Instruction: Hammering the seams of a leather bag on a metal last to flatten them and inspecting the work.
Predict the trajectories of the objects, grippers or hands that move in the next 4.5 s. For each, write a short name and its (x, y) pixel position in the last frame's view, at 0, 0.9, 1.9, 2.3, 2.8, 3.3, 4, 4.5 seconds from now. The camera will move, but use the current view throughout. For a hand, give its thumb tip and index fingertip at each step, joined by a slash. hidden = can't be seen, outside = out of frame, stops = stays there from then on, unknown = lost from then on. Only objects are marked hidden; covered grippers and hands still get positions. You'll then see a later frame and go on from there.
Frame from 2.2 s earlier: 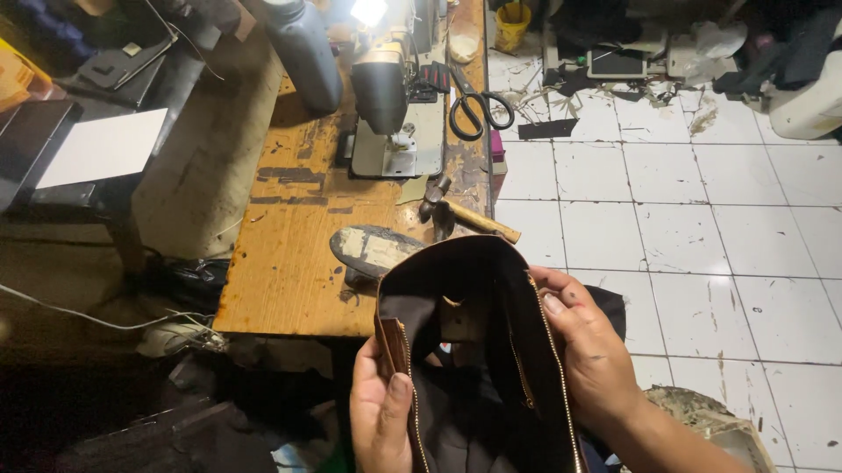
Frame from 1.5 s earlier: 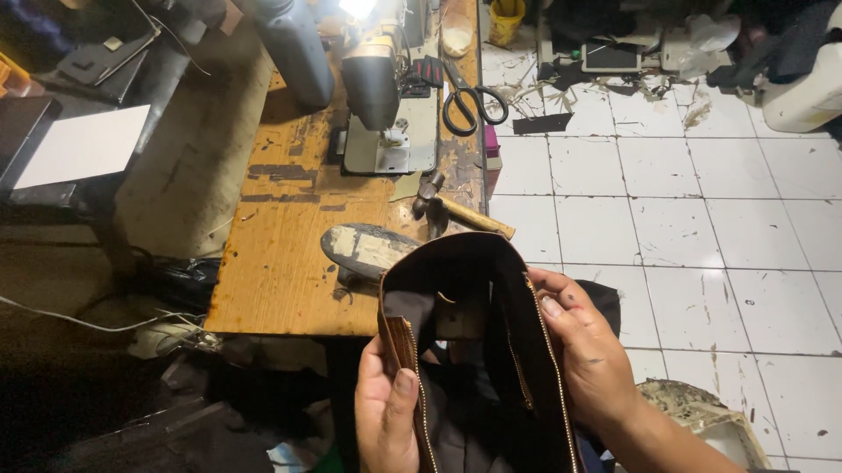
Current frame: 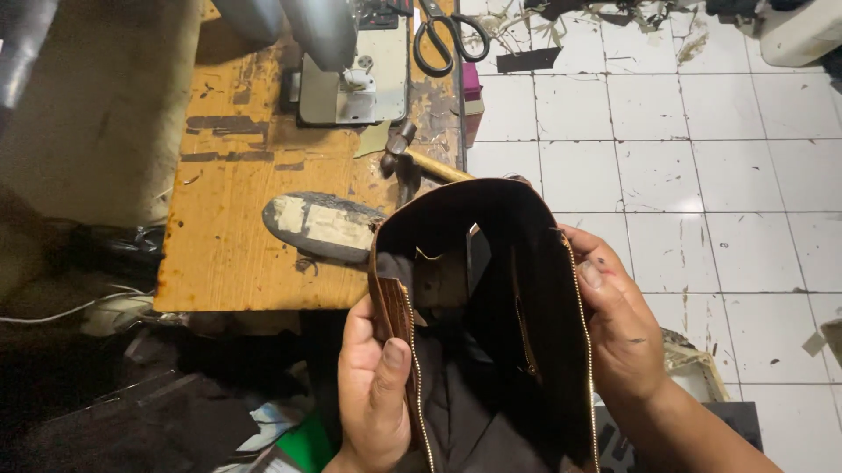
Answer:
brown leather zip bag with dark lining: (480, 328) (484, 300) (489, 289) (491, 286) (505, 268) (635, 208) (653, 248) (618, 272)
left hand: (396, 342)/(398, 287) (425, 306)/(420, 263) (440, 300)/(441, 262) (452, 297)/(452, 258) (521, 274)/(508, 247) (447, 303)/(440, 268) (331, 334)/(326, 311) unknown
right hand: (582, 263)/(551, 233) (537, 278)/(553, 214) (536, 282)/(552, 213) (539, 281)/(544, 212) (504, 346)/(524, 221) (699, 243)/(708, 180) (693, 249)/(712, 237) (626, 265)/(633, 257)

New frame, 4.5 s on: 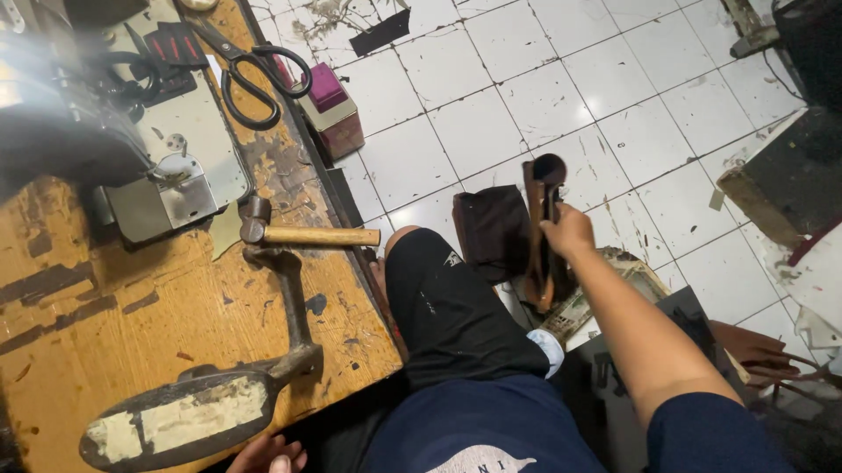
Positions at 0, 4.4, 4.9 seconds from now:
brown leather zip bag with dark lining: (542, 234) hidden (450, 345)

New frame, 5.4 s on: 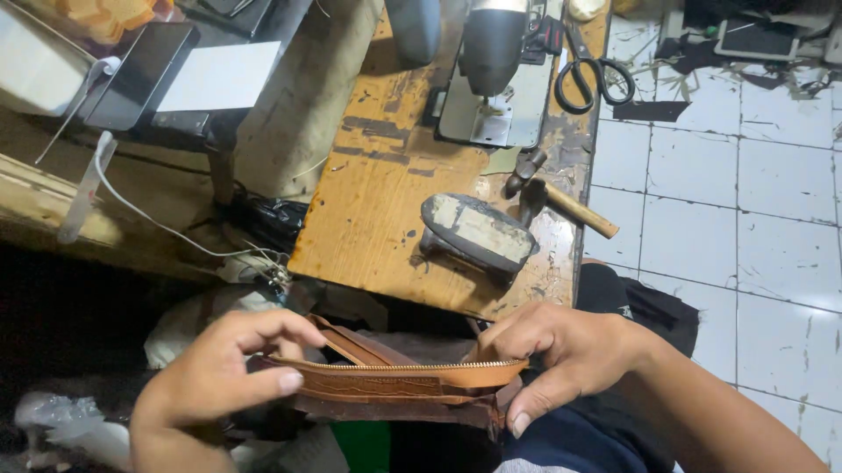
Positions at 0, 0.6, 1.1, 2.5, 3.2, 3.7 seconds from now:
brown leather zip bag with dark lining: (395, 378) (448, 424) (467, 439) (498, 388) (493, 387) (512, 390)
left hand: (302, 380)/(318, 350) (421, 459)/(408, 444) outside/(443, 435) (471, 393)/(473, 379) (478, 398)/(490, 373) (493, 408)/(500, 381)
right hand: (516, 429)/(515, 404) (544, 464)/(493, 418) (496, 447)/(486, 422) (505, 469)/(474, 360) outside/(478, 355) outside/(490, 368)

